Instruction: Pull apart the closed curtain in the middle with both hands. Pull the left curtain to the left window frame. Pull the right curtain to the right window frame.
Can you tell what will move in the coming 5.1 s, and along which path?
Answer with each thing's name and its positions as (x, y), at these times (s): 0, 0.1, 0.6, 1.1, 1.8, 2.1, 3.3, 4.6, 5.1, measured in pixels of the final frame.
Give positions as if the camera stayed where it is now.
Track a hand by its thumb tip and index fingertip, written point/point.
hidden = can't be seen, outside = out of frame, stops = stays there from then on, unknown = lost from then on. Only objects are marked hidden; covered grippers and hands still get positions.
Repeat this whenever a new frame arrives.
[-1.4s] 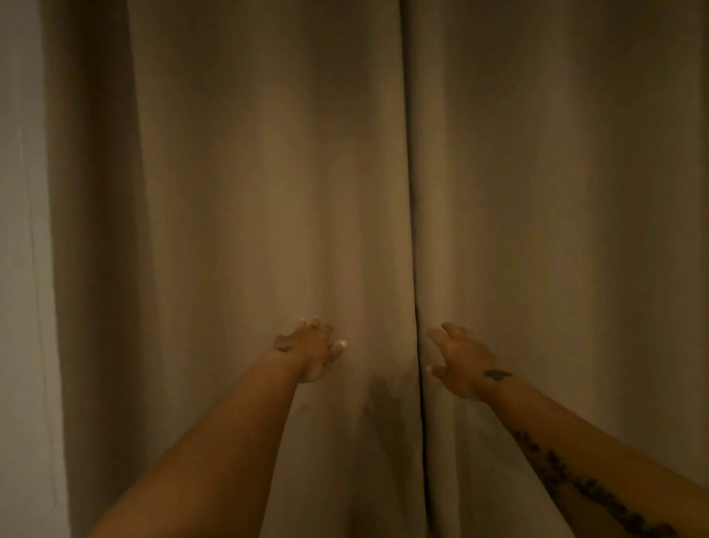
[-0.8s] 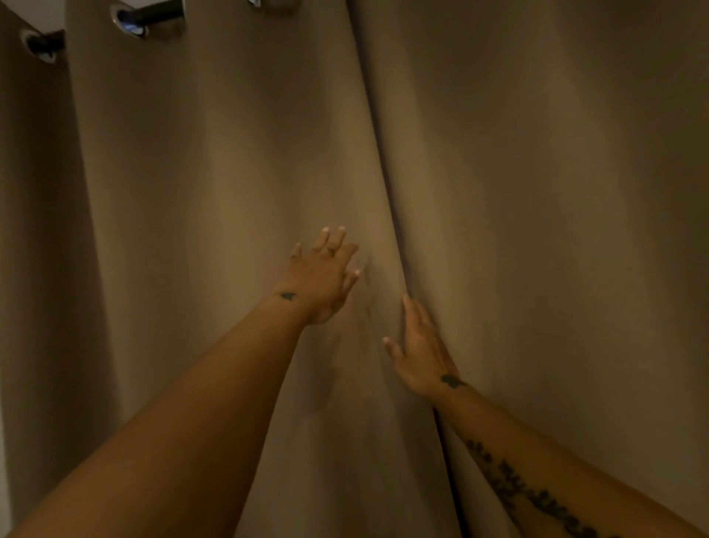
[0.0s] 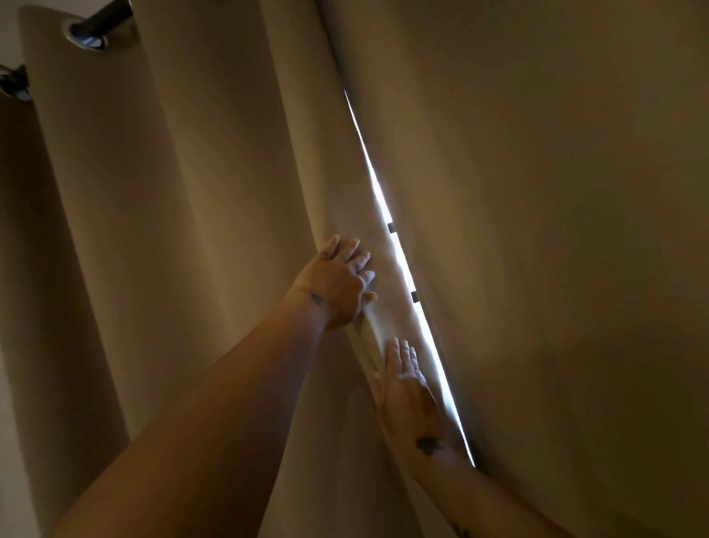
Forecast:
beige curtain panel: (216, 266) (216, 268) (207, 310) (174, 337) (100, 373) (68, 377) (70, 411) hidden hidden
beige curtain panel: (559, 266) (559, 266) (559, 266) hidden hidden hidden hidden (550, 209) (623, 198)
left hand: (377, 289)/(377, 261) (368, 291)/(369, 261) (312, 309)/(310, 280) (226, 336)/(231, 303) (110, 374)/(119, 340) (74, 389)/(82, 355) (56, 399)/(61, 365) (410, 337)/(400, 289) (592, 318)/(509, 278)
right hand: (380, 362)/(395, 334) (383, 364)/(390, 336) (317, 368)/(320, 355) (231, 406)/(230, 377) (99, 441)/(109, 414) (72, 451)/(71, 435) (53, 464)/(53, 444) (402, 211)/(399, 179) (442, 202)/(430, 167)

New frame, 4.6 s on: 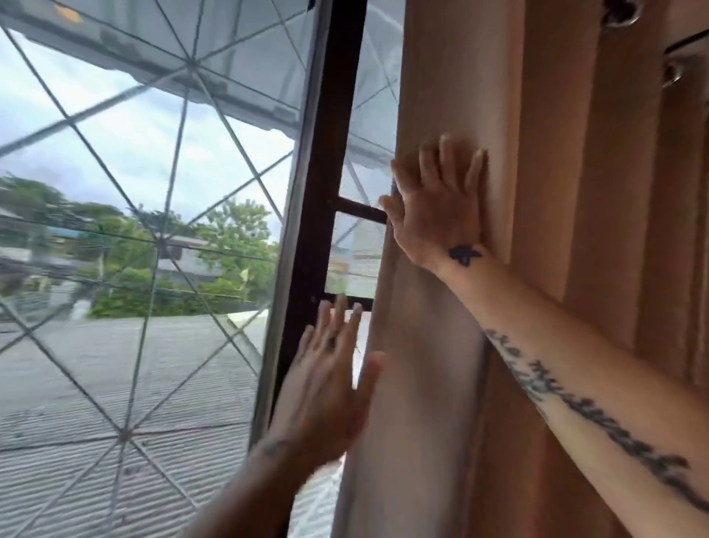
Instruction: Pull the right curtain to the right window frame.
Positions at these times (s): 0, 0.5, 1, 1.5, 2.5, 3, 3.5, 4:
beige curtain panel: (532, 277) (553, 295) (555, 334) (567, 320) (619, 309) (630, 326) (625, 348) (622, 366)
left hand: (392, 358)/(351, 284) (560, 389)/(466, 322) (554, 390)/(526, 361) (598, 400)/(581, 387) (639, 385)/(624, 379) (642, 385)/(633, 379) (632, 370)/(620, 352) (632, 387)/(607, 359)
right hand: (383, 194)/(396, 159) (421, 214)/(428, 172) (489, 233)/(511, 187) (544, 258)/(573, 218) (604, 279)/(629, 252) (611, 283)/(634, 259) (608, 289)/(632, 264) (590, 298)/(618, 272)

